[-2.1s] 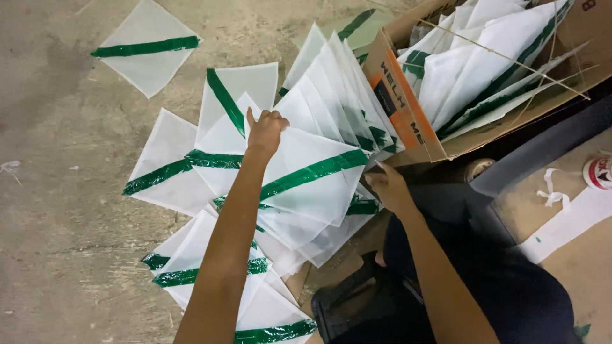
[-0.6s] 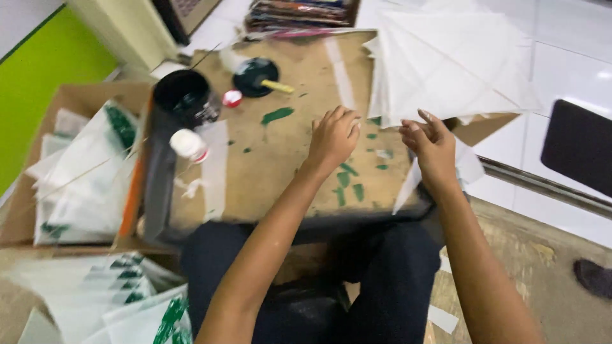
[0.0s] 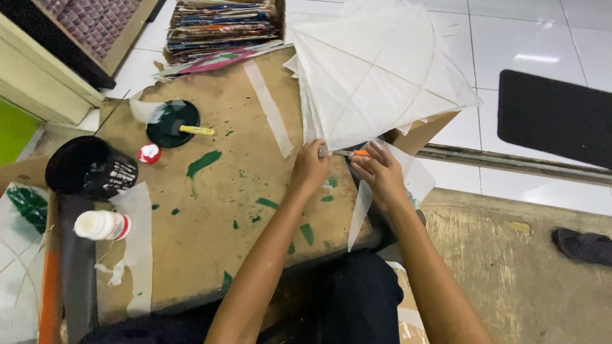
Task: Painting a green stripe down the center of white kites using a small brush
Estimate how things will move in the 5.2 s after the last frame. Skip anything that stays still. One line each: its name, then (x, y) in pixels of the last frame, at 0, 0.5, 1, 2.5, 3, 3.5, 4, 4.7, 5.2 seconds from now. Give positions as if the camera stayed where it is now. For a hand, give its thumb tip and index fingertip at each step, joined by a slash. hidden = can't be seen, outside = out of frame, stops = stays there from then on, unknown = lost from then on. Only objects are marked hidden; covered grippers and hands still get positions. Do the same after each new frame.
white diamond kite: (378, 75) (377, 79) (392, 88) (171, 196) (229, 150) (267, 194) (246, 203) (218, 220) (221, 221)
left hand: (328, 153)/(326, 144) (335, 151)/(326, 133) (316, 160)/(303, 122) (164, 256)/(183, 239) (218, 285)/(209, 285) (291, 276)/(289, 235) (253, 269)/(247, 237) (236, 270)/(228, 241) (222, 266)/(220, 242)
right hand: (363, 158)/(372, 141) (358, 152)/(367, 141) (406, 129)/(445, 113) (192, 220)/(210, 186) (248, 195)/(260, 169) (392, 149)/(434, 138) (272, 221)/(276, 188) (243, 247)/(244, 209) (236, 247)/(232, 218)

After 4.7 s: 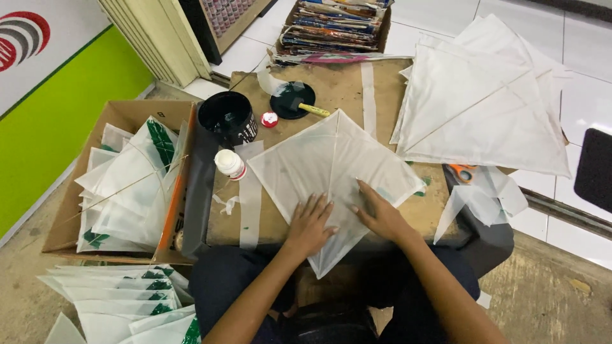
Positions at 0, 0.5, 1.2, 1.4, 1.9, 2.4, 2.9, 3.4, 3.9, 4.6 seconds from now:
white diamond kite: (333, 182) (332, 184) (343, 180) (343, 178) (339, 188) (333, 190) (341, 180) (347, 178) (347, 180) (342, 179)
left hand: (339, 226)/(332, 203) (324, 221)/(324, 202) (341, 218)/(339, 195) (344, 217)/(341, 195) (341, 229)/(341, 206) (333, 228)/(334, 206) (344, 219)/(345, 197) (337, 204)/(334, 184) (324, 154)/(320, 141) (322, 156)/(312, 139)
right hand: (352, 209)/(356, 179) (340, 208)/(340, 184) (344, 208)/(346, 186) (346, 202)/(350, 179) (341, 213)/(345, 188) (334, 204)/(340, 183) (342, 196)/(349, 172) (353, 190)/(356, 165) (340, 141)/(339, 122) (317, 112)/(312, 95)

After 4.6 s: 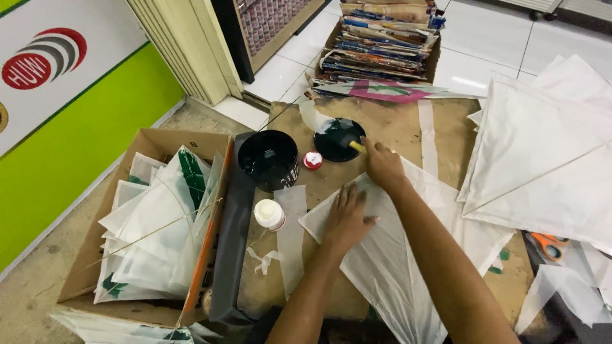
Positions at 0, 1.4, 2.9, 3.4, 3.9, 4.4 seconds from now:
small brush with yellow handle: (354, 144) (403, 169) (399, 166) (395, 177) (398, 203) (402, 229)
left hand: (376, 218)/(364, 193) (386, 226)/(376, 198) (384, 227)/(374, 199) (385, 228)/(375, 199) (387, 231)/(377, 202) (380, 224)/(377, 202)
right hand: (367, 158)/(362, 138) (406, 187)/(404, 175) (399, 179)/(396, 168) (394, 193)/(394, 190) (393, 225)/(394, 219) (399, 250)/(401, 243)

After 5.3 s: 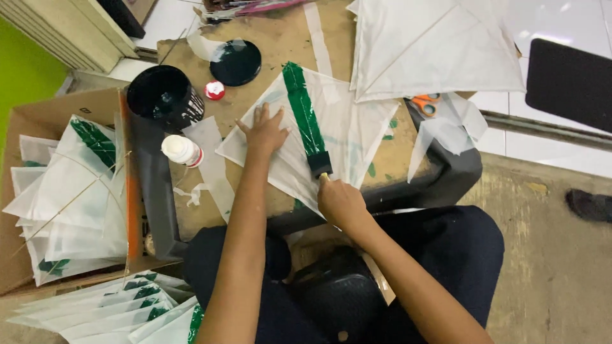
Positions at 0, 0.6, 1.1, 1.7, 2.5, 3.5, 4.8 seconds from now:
small brush with yellow handle: (322, 172) (327, 183) (328, 188) (350, 253) (359, 229) (356, 238) (235, 68)
left hand: (287, 128)/(282, 109) (301, 149)/(295, 129) (310, 178)/(305, 159) (308, 179)/(306, 161) (307, 179)/(306, 160) (305, 172)/(305, 162) (244, 141)/(231, 123)
right hand: (324, 195)/(326, 186) (331, 202)/(328, 192) (330, 209)/(330, 197) (355, 275)/(349, 255) (368, 250)/(362, 236) (371, 258)/(362, 244) (280, 124)/(277, 108)

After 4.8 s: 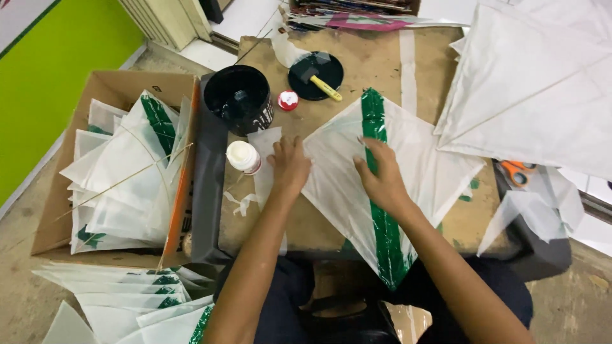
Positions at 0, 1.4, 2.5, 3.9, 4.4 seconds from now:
white diamond kite: (381, 180) (385, 193) (258, 177) (169, 310) (171, 338)
left hand: (308, 161)/(299, 139) (299, 181)/(300, 173) outside outside outside
right hand: (358, 159)/(359, 141) (453, 230)/(490, 198) (395, 218)/(405, 175) (190, 332)/(181, 310) (157, 329)/(151, 307)

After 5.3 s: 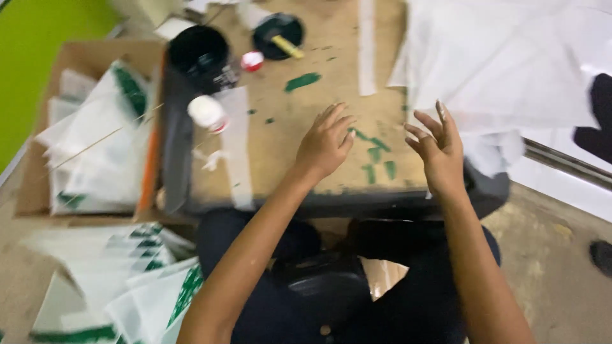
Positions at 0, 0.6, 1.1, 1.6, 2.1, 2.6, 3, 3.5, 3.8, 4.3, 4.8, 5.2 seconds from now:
plain white diamond kite: (492, 67) (515, 58) (512, 74) (368, 123) (334, 148) (326, 152) (337, 144) (336, 133) stops
left hand: (353, 134)/(357, 119) (419, 126)/(403, 106) (442, 137)/(431, 130) (340, 209)/(334, 189) (303, 233)/(298, 243) (322, 169)/(322, 149) (336, 167)/(331, 144) (329, 152)/(326, 131) (320, 145)/(315, 126) (295, 111)/(293, 98) (280, 104)/(280, 92) (282, 107)/(278, 92)
right hand: (422, 138)/(439, 104) (443, 149)/(463, 131) (473, 141)/(528, 147) (390, 158)/(449, 136) (358, 183)/(392, 146) (371, 189)/(388, 159) (337, 174)/(346, 147) (347, 149)/(349, 126) (351, 152)/(351, 124) (337, 111)/(337, 88) (298, 70)/(296, 47) (284, 55)/(279, 35)

